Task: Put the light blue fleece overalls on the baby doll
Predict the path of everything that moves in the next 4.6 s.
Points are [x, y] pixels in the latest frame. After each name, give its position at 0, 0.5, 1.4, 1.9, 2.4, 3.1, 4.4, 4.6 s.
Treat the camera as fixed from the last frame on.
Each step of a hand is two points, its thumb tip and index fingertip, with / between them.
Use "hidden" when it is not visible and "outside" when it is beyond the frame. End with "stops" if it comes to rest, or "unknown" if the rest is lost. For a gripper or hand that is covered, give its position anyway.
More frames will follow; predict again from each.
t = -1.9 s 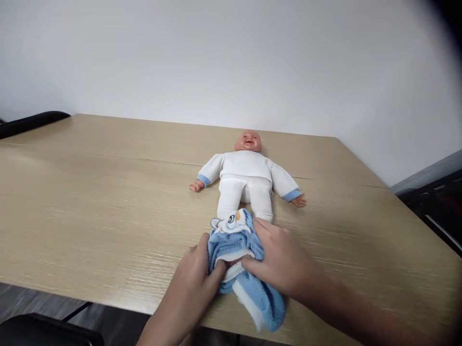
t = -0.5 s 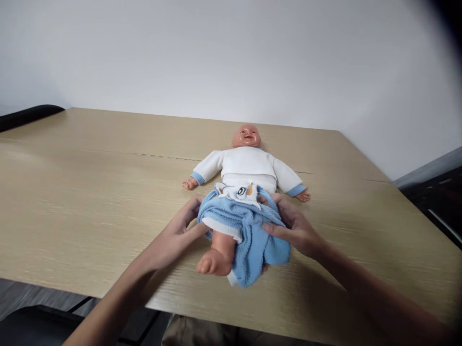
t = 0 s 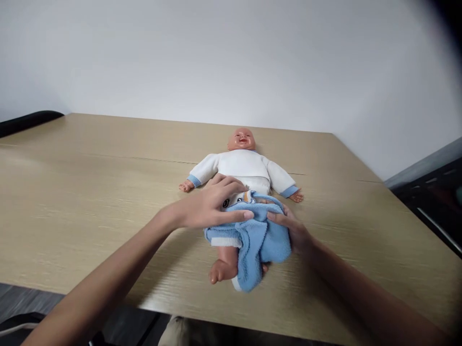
light blue fleece overalls: [250, 231] [254, 232] [262, 225] [265, 227] [268, 226] [266, 219] [266, 255] [267, 254]
left hand: [255, 215]/[253, 196] [274, 213]/[263, 212] [265, 242]/[256, 233] [268, 247]/[256, 240] [268, 233]/[257, 236] [260, 244]/[259, 241] [264, 260]/[262, 235] [266, 261]/[268, 235]
right hand: [266, 213]/[258, 201] [270, 241]/[264, 233] [280, 206]/[267, 207] [285, 230]/[278, 232] [300, 241]/[272, 241] [284, 236]/[271, 225] [282, 275]/[277, 257] [284, 271]/[277, 255]

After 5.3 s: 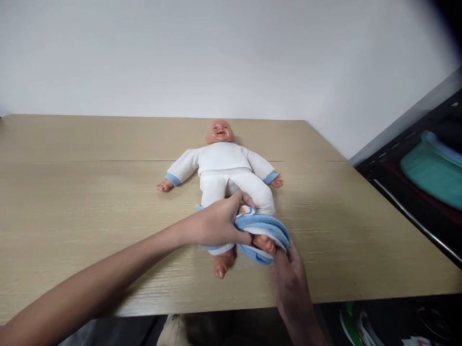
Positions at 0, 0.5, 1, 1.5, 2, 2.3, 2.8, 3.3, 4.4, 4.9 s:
light blue fleece overalls: [249, 228] [243, 222] [237, 222] [232, 208] [235, 211] [228, 213] [226, 201] stops
baby doll in white top: [226, 175] [226, 175] [226, 175] [226, 175] [227, 185] stops
left hand: [254, 244]/[252, 210] [240, 228]/[244, 213] [227, 230]/[230, 203] [205, 194]/[206, 196] [205, 201]/[210, 199] [198, 189]/[198, 191] [206, 167]/[209, 167] [197, 172]/[207, 170] [192, 193]/[203, 169] [193, 174]/[208, 169]
right hand: [269, 238]/[265, 231] [263, 233]/[262, 220] [266, 235]/[264, 217] [257, 182]/[256, 187] [255, 184]/[253, 186] [255, 187]/[253, 191] [240, 169]/[243, 164] [250, 169]/[246, 177] unknown

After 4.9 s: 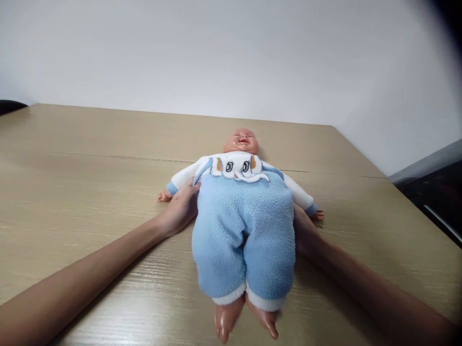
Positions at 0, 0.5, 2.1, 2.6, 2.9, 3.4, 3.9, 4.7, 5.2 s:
light blue fleece overalls: [244, 221] [238, 230] [236, 224] [236, 226] [237, 230] [237, 228] [236, 226] stops
baby doll in white top: [244, 196] [238, 205] [239, 201] [239, 203] [239, 204] [237, 202] stops
left hand: [207, 184]/[223, 177] [204, 180]/[204, 187] [203, 175]/[201, 178] [197, 188]/[194, 183] [189, 169]/[190, 171] [192, 161]/[191, 171] [201, 158]/[198, 168] unknown

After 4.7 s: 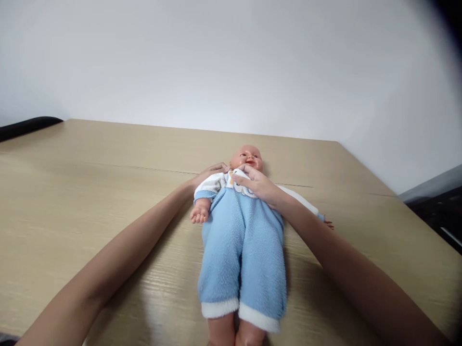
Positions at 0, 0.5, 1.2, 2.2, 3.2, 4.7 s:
light blue fleece overalls: [243, 238] [242, 237] [245, 239] [253, 243] stops
baby doll in white top: [244, 213] [244, 212] [247, 213] [253, 217] hidden [250, 217]
right hand: [230, 174]/[233, 177] [234, 172]/[240, 175] [273, 185]/[274, 188] [293, 199]/[294, 201] unknown

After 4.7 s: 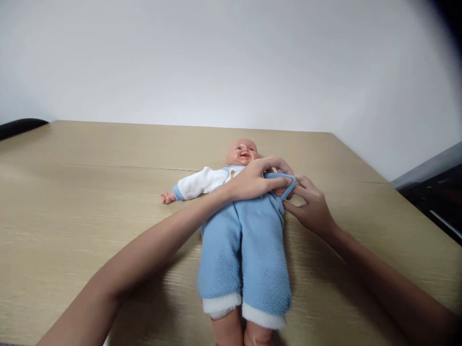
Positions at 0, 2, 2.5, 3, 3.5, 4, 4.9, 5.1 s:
left hand: [295, 181]/[292, 180] [264, 168]/[267, 164] [261, 168]/[266, 163] [260, 169]/[265, 167] [262, 169]/[262, 170] [268, 170]/[268, 164] [279, 195]/[270, 196] [277, 194]/[268, 193]

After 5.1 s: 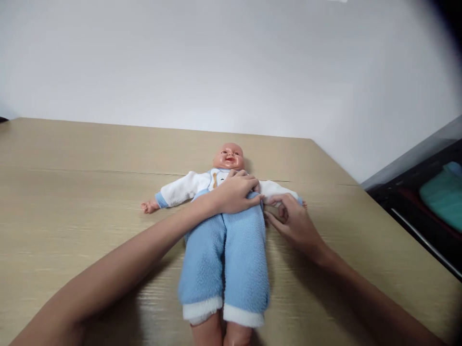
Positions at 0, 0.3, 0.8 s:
left hand: [262, 197]/[254, 196] [260, 194]/[258, 189] [273, 203]/[276, 186]
right hand: [268, 211]/[269, 205] [283, 209]/[287, 190] [283, 205]/[295, 186]

